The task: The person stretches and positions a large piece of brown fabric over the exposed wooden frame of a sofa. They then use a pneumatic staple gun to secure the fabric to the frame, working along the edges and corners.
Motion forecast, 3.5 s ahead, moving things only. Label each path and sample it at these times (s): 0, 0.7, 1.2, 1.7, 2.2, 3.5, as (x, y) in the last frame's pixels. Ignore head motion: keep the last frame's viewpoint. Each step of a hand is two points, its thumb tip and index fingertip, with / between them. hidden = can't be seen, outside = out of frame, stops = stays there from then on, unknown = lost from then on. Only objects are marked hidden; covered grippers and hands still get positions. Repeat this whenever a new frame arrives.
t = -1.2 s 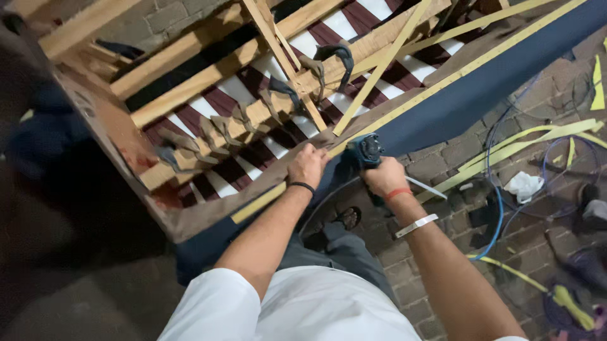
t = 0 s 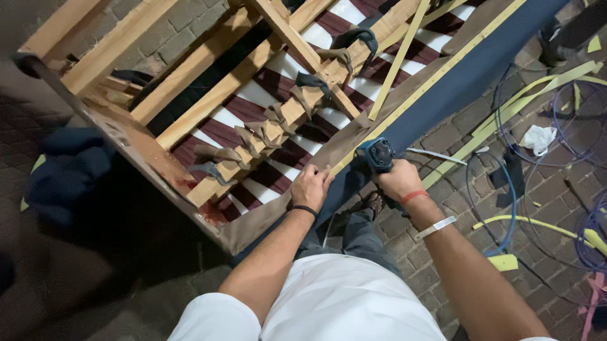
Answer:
blue pneumatic staple gun: (377, 154) (361, 170) (348, 185) (343, 194) (333, 204) (358, 188)
left hand: (335, 175)/(331, 167) (323, 186)/(321, 176) (313, 195)/(310, 184) (304, 203)/(302, 197) (301, 205)/(299, 200) (278, 191)/(284, 186)
right hand: (375, 177)/(382, 176) (359, 195)/(367, 191) (348, 205)/(357, 201) (340, 216)/(351, 210) (334, 225)/(344, 220) (343, 211)/(346, 211)

